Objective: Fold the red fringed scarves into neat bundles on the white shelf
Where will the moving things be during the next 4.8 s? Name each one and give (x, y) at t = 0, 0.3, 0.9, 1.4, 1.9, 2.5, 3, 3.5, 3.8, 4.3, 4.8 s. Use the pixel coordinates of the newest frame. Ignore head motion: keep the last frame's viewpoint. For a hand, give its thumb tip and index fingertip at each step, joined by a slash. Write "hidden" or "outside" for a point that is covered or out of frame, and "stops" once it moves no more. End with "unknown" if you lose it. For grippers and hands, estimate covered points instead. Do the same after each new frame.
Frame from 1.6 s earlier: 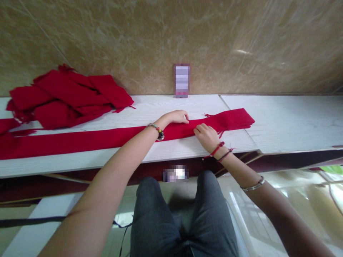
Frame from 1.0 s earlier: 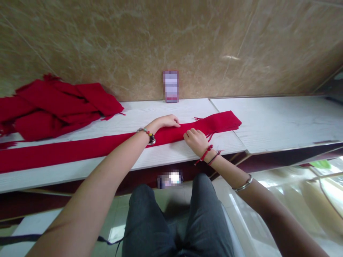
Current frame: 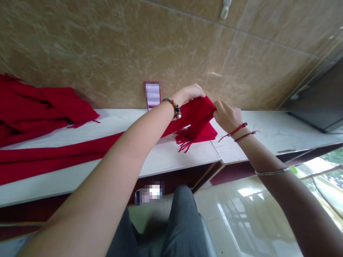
red fringed scarf: (180, 121) (149, 140) (149, 141) (149, 143) (151, 142) (149, 142) (149, 142) (145, 143) (144, 142) (144, 143) (140, 142)
left hand: (202, 99)/(204, 101) (212, 127)/(209, 120) (197, 130)/(199, 125) (195, 131)/(198, 129) (197, 130)/(199, 131) (191, 133)/(196, 128) (184, 131)/(189, 131) (189, 130)/(202, 128) (187, 132)/(202, 130) (185, 133)/(204, 130) (181, 127)/(198, 125)
right hand: (217, 111)/(214, 110) (220, 129)/(217, 128) (218, 128)/(213, 121) (219, 129)/(215, 122) (218, 131)/(213, 122) (217, 132)/(212, 124) (215, 132)/(209, 128) (210, 121)/(207, 116) (209, 118)/(207, 114) (206, 115)/(205, 117) (205, 117)/(200, 116)

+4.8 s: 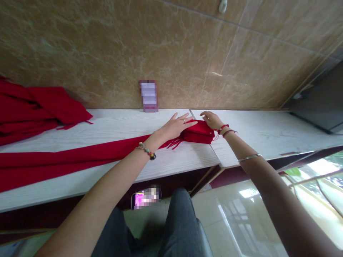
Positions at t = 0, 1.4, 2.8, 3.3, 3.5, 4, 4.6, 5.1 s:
red fringed scarf: (134, 144) (121, 144) (107, 155) (104, 155) (130, 152) (125, 154) (146, 148) (144, 150)
left hand: (177, 128)/(196, 126) (160, 149)/(169, 142) (159, 157)/(167, 145) (154, 156)/(159, 143) (120, 163)/(128, 147) (56, 172)/(67, 168) (20, 175)/(43, 167) outside
right hand: (203, 118)/(199, 117) (198, 128)/(192, 121) (171, 140)/(169, 133) (171, 141)/(168, 137) (172, 141)/(168, 137) (172, 141)/(168, 137) (113, 168)/(106, 157) (111, 165)/(102, 163)

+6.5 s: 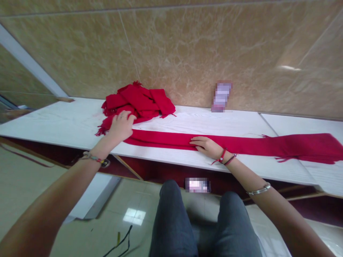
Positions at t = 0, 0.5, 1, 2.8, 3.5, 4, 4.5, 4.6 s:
red fringed scarf: (214, 141) (205, 142) (209, 142) (211, 142) (210, 142) (208, 141) (211, 142) (211, 142)
left hand: (132, 127)/(136, 121) (184, 146)/(188, 139) (201, 146)/(205, 138) stops
right hand: (196, 146)/(187, 145) (225, 150)/(216, 146) (221, 156)/(213, 146) unknown

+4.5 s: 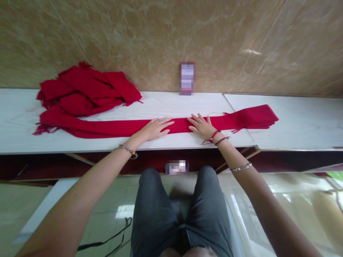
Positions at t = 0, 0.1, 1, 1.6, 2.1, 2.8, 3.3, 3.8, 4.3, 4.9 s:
red fringed scarf: (178, 126) (179, 125) (180, 125) (175, 126) (171, 127) (175, 126) (179, 125) (182, 125) (181, 125) (195, 124)
left hand: (169, 130)/(174, 122) (169, 130)/(174, 122) (171, 133)/(175, 124) (166, 134)/(170, 125) (162, 129)/(166, 122) (165, 127)/(168, 122) (196, 121)/(197, 117) (197, 119)/(195, 119) (197, 118)/(195, 119) (211, 117)/(211, 118)
right hand: (190, 128)/(188, 119) (189, 127)/(187, 119) (196, 123)/(193, 119) (185, 130)/(180, 125) (176, 126)/(173, 118) (198, 130)/(195, 123) (212, 129)/(203, 127) (207, 125)/(200, 122) (210, 124)/(208, 126) (220, 125)/(219, 128)

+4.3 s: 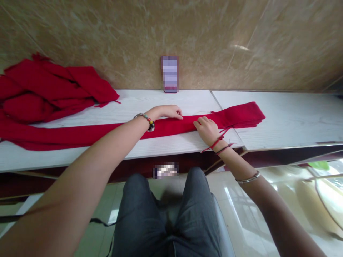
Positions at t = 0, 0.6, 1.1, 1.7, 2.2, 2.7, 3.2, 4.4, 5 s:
red fringed scarf: (165, 127) (180, 126) (191, 107) (167, 122) (163, 121) (164, 122) (164, 123) (164, 123) (149, 122)
left hand: (182, 119)/(181, 120) (197, 117)/(198, 118) (231, 79)/(234, 79) (244, 124)/(245, 106) (237, 121)/(237, 108) (241, 118)/(241, 109) (236, 123)/(238, 103) (231, 125)/(236, 115) (211, 122)/(213, 107)
right hand: (196, 126)/(195, 127) (207, 126)/(206, 129) (237, 89)/(229, 83) (263, 113)/(253, 103) (252, 116)/(244, 107) (248, 102)/(241, 98) (250, 102)/(249, 95) (242, 112)/(237, 108) (231, 100)/(223, 98)

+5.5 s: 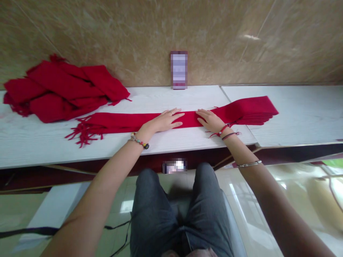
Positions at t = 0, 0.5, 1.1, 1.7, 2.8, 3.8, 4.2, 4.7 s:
red fringed scarf: (185, 119) (186, 120) (185, 119) (184, 119) (185, 120) (189, 120) (186, 120) (173, 122)
left hand: (181, 124)/(184, 114) (182, 129)/(185, 118) (177, 124)/(182, 123) (173, 121)/(177, 119) (170, 127)/(179, 128) (181, 130)/(187, 121) (179, 127)/(184, 118) (138, 128)/(142, 119)
right hand: (197, 119)/(193, 113) (198, 121)/(193, 116) (196, 126)/(192, 121) (199, 121)/(195, 121) (204, 126)/(202, 127) (203, 121)/(196, 114) (196, 122)/(190, 115) (196, 122)/(192, 117)

